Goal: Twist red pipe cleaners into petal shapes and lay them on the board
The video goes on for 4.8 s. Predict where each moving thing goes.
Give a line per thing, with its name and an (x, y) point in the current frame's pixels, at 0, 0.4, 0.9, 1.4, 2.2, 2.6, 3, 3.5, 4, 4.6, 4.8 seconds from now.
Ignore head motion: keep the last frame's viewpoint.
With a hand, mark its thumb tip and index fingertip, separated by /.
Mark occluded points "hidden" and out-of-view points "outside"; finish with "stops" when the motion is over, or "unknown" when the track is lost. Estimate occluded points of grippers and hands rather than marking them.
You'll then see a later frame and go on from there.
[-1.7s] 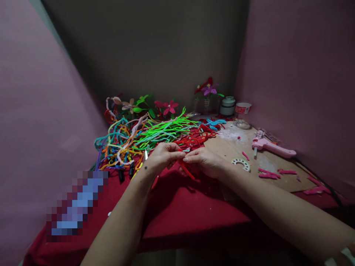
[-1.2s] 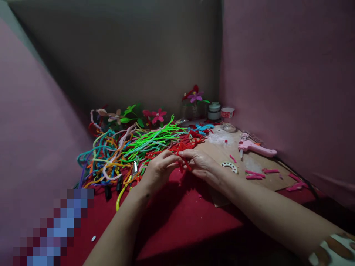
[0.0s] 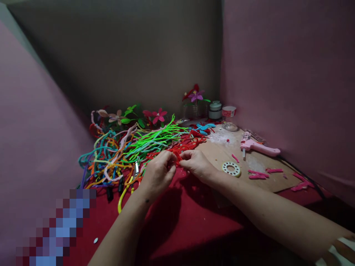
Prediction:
left hand: (173, 164)/(177, 164) (179, 165)/(181, 168) (179, 167)/(180, 170) (181, 162)/(183, 165) (178, 162)/(178, 163) (175, 167)/(174, 173) (180, 160)/(178, 158) (184, 163)/(180, 169) (180, 162)/(177, 163) stops
right hand: (181, 165)/(180, 165) (182, 164)/(181, 164) (182, 166)/(183, 165) (183, 164)/(186, 163) (179, 159)/(182, 159) (181, 158)/(184, 159) (179, 159)/(184, 160) (180, 154)/(185, 158) (179, 152)/(183, 158) (180, 153)/(186, 151) (180, 154)/(185, 153)

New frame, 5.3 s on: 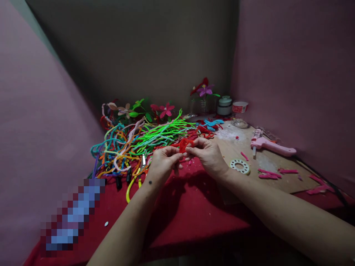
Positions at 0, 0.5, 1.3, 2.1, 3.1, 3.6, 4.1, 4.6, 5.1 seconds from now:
red pipe cleaner petal: (184, 149) (185, 149) (188, 153) (187, 152) (188, 154) (187, 157) (185, 159) (186, 155) (184, 152)
left hand: (187, 155)/(183, 155) (187, 154)/(183, 152) (191, 160)/(187, 163) (189, 157)/(187, 160) (188, 161)/(183, 168) (187, 165)/(181, 171) (185, 163)/(184, 167) (185, 161)/(181, 168) (185, 157)/(182, 165)
right hand: (186, 147)/(191, 148) (184, 153)/(188, 153) (187, 146)/(190, 153) (187, 146)/(190, 152) (188, 145)/(191, 150) (185, 148)/(192, 154) (184, 154)/(189, 158) (187, 147)/(190, 155) (185, 151)/(187, 154)

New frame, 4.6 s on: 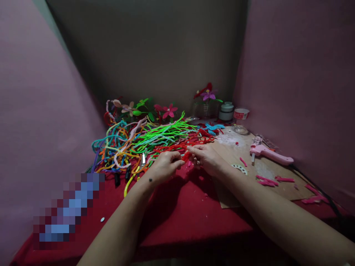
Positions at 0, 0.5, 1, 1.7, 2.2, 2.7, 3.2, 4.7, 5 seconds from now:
left hand: (185, 162)/(181, 169) (186, 159)/(182, 166) (184, 160)/(186, 162) (183, 154)/(183, 156) (186, 155)/(187, 154) (185, 151)/(183, 155) (185, 156)/(186, 155) (185, 153)/(184, 157) (186, 150)/(185, 154)
right hand: (188, 149)/(191, 157) (186, 152)/(188, 155) (183, 154)/(189, 158) (187, 158)/(190, 160) (184, 160)/(187, 163) stops

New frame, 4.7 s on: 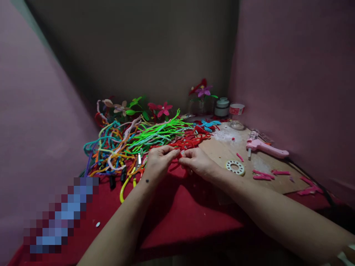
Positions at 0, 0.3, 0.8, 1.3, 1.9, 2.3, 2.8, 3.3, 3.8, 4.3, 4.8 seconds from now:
red pipe cleaner petal: (180, 155) (181, 155) (179, 156) (190, 149) (194, 146) (193, 147) (194, 146) (193, 146) (183, 149) (180, 155) (179, 159)
left hand: (181, 151)/(180, 155) (181, 149)/(180, 153) (178, 149)/(179, 152) (188, 154)/(186, 155) (196, 157)/(194, 157) (196, 156)/(197, 163) (192, 155)/(192, 155) (198, 156)/(193, 157) (181, 151)/(180, 155) (180, 151)/(181, 149) (176, 154)/(175, 160)
right hand: (180, 161)/(184, 166) (180, 159)/(184, 165) (179, 163)/(183, 168) (187, 144)/(189, 147) (188, 140)/(194, 146) (188, 143)/(192, 147) (190, 143)/(192, 143) (188, 142)/(190, 147) (182, 150)/(187, 156) (178, 161)/(186, 164) (177, 166)/(182, 170)

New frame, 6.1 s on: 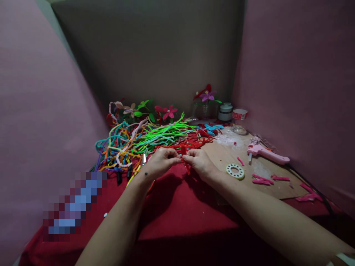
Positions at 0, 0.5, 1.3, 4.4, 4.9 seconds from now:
yellow and orange handled scissors: (144, 163) (144, 163) (144, 163) (137, 169) (134, 170)
left hand: (182, 160)/(180, 163) (179, 155)/(178, 159) (161, 150)/(159, 151) (142, 168)/(139, 175) (184, 154)/(183, 160)

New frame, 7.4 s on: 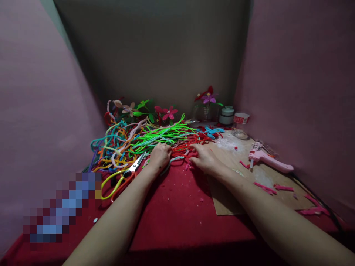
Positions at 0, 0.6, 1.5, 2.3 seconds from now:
long red pipe cleaner: hidden (199, 110) (145, 132) (157, 159)
left hand: (171, 151)/(172, 154) (168, 149)/(170, 148) (146, 128)/(155, 137) (127, 128)/(129, 128)
right hand: (191, 157)/(189, 150) (215, 128)/(210, 127) (174, 171)/(171, 175) (174, 177)/(176, 187)

